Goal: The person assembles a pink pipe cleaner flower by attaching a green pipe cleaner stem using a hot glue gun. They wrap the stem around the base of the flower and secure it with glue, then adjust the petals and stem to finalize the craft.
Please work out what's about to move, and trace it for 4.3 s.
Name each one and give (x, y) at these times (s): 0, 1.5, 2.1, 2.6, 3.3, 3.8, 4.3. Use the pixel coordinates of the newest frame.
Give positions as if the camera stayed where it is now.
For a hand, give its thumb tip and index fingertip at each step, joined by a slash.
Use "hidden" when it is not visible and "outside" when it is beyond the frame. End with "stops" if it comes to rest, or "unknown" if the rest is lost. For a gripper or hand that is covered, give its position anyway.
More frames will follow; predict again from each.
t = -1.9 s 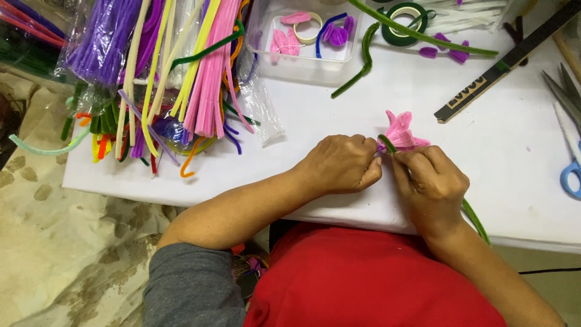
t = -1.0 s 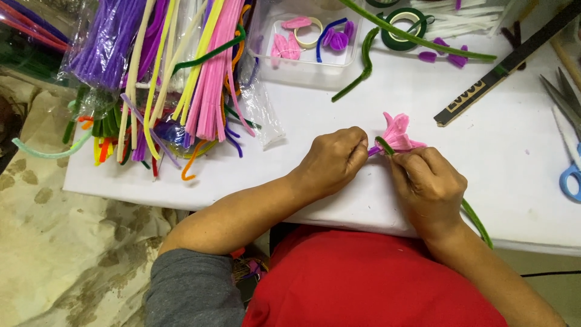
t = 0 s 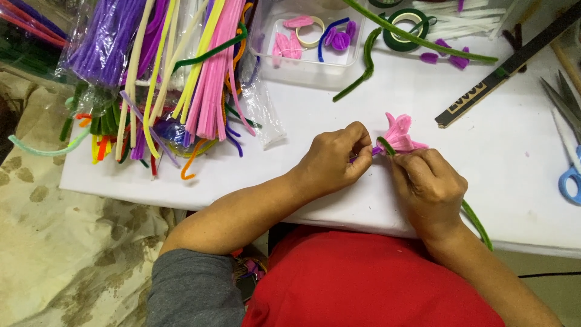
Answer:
pink pipe cleaner flower on a wooden stick: (399, 138) (431, 117) (445, 109) (430, 83) (453, 87) (461, 105) (461, 106)
long green pipe cleaner: (466, 209) (454, 149) (480, 155) (505, 163) (535, 158) (487, 209) (497, 214)
left hand: (369, 147)/(365, 147) (412, 156)/(407, 111) (408, 143)/(422, 115) (394, 120)/(402, 90) (410, 127)/(417, 94) (414, 136)/(425, 109) (418, 140)/(428, 113)
right hand: (399, 152)/(398, 165) (432, 132)/(448, 134) (435, 133)/(474, 135) (534, 129)/(519, 112) (441, 121)/(441, 106) (446, 126)/(432, 124) (442, 123)/(433, 122)

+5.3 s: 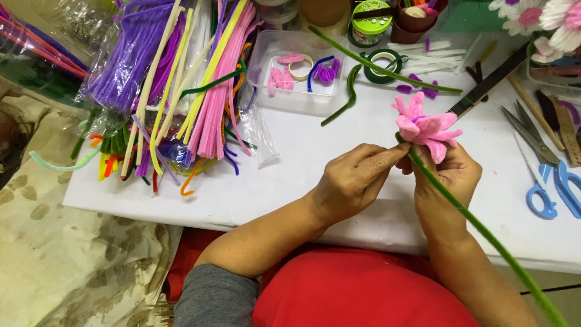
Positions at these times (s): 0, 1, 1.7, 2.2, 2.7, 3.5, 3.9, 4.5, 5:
pink pipe cleaner flower on a wooden stick: (423, 128) (420, 126) (417, 125) (411, 123) (412, 121) (392, 114) (370, 163) (359, 156) (360, 153)
long green pipe cleaner: (476, 223) (485, 203) (488, 200) (489, 192) (488, 199) (490, 134) (479, 158) (456, 186) (452, 199)
left hand: (388, 159)/(404, 147) (392, 161)/(405, 151) (390, 167)/(401, 150) (383, 160)/(387, 152) (391, 158)/(393, 151) (397, 120)/(392, 127) (375, 126)/(386, 130) (359, 159)/(359, 133) (362, 159)/(356, 141)
right hand: (410, 143)/(411, 149) (406, 149)/(409, 158) (411, 163)/(407, 158) (410, 147)/(403, 156) (412, 143)/(407, 142) (396, 115)/(404, 114) (382, 149)/(384, 143) (375, 154)/(374, 147) (374, 153)/(374, 152)

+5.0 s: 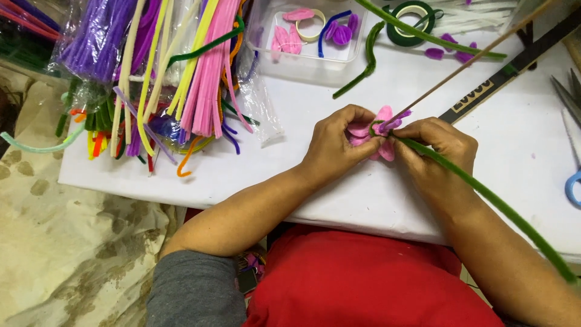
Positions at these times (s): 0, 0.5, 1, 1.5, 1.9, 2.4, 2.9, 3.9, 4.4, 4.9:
pink pipe cleaner flower on a wooden stick: (378, 134) (377, 132) (373, 134) (369, 131) (361, 127) (356, 120) (359, 122) (354, 130) stops
long green pipe cleaner: (486, 193) (447, 206) (413, 207) (407, 210) (408, 203) (352, 202) (316, 190) (295, 171) (290, 152) (298, 85)
left hand: (380, 141)/(374, 119) (378, 136)/(376, 122) (387, 151)/(367, 120) (395, 171)/(400, 178) (388, 160)/(394, 166) (378, 155)/(358, 159) (359, 144)/(342, 150) (348, 139)/(336, 144) (346, 137)/(336, 135) (344, 124)/(341, 110)
right hand: (395, 134)/(395, 134) (387, 140)/(389, 135) (389, 141)/(388, 132) (395, 137)/(389, 133) (387, 140)/(382, 131) (377, 141)/(369, 137) (372, 137)/(367, 128) (361, 130)/(362, 114) stops

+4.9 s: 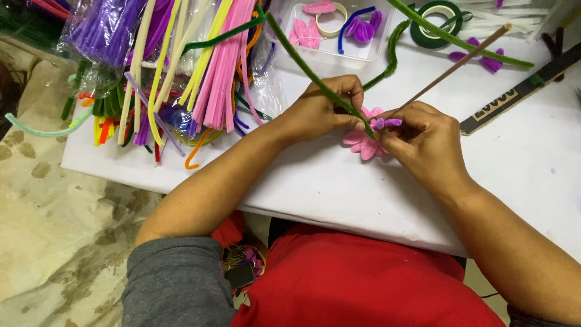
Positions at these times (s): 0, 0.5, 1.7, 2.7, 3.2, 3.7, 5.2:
pink pipe cleaner flower on a wooden stick: (369, 135) (370, 135) (381, 132) (386, 131) (386, 130) (384, 128) (442, 144)
long green pipe cleaner: (318, 82) (353, 58) (420, 66) (438, 54) (488, 96) (490, 104) (434, 197)
left hand: (362, 126)/(361, 110) (365, 123)/(357, 85) (379, 138)/(392, 93) (384, 130)/(384, 88) (383, 127)/(386, 92) (380, 127)/(381, 86) (454, 125)/(465, 102)
right hand: (380, 134)/(380, 119) (383, 132)/(383, 117) (387, 133)/(397, 99) (393, 126)/(395, 117) (403, 113)/(402, 114) (406, 107)/(398, 109) (510, 61)/(540, 66)

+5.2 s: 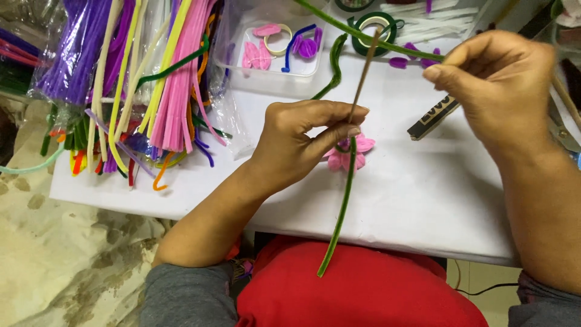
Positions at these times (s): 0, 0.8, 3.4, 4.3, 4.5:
pink pipe cleaner flower on a wooden stick: (348, 151) (340, 146) (365, 150) (349, 164) (349, 164)
long green pipe cleaner: (346, 200) (339, 204) (375, 179) (358, 101) (357, 103)
blue hot glue gun: hidden hidden (563, 151) (424, 164) (422, 162)
left hand: (357, 133)/(360, 112) (363, 162)/(309, 42) (372, 162)/(370, 153) (371, 138)/(343, 146) (370, 139)/(349, 147)
right hand: (421, 66)/(445, 68) (362, 174)/(361, 150) (558, 188)/(522, 188) (413, 178)/(413, 188) (412, 176)/(408, 183)

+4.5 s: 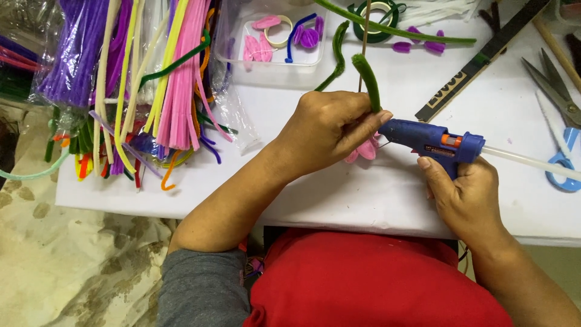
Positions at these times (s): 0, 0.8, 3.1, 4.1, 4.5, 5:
pink pipe cleaner flower on a wooden stick: (363, 147) (364, 148) (355, 139) stops
long green pipe cleaner: (370, 82) (370, 86) (317, 183) (313, 180) (303, 155) (299, 159)
left hand: (386, 118)/(363, 129) (386, 120)/(354, 133) (336, 175)/(334, 172) (326, 173)/(330, 172) (323, 159)/(321, 149) (341, 155)/(335, 152)
right hand: (424, 158)/(420, 166) (425, 166)/(421, 161) (538, 144)/(543, 130) (363, 135)/(353, 126) stops

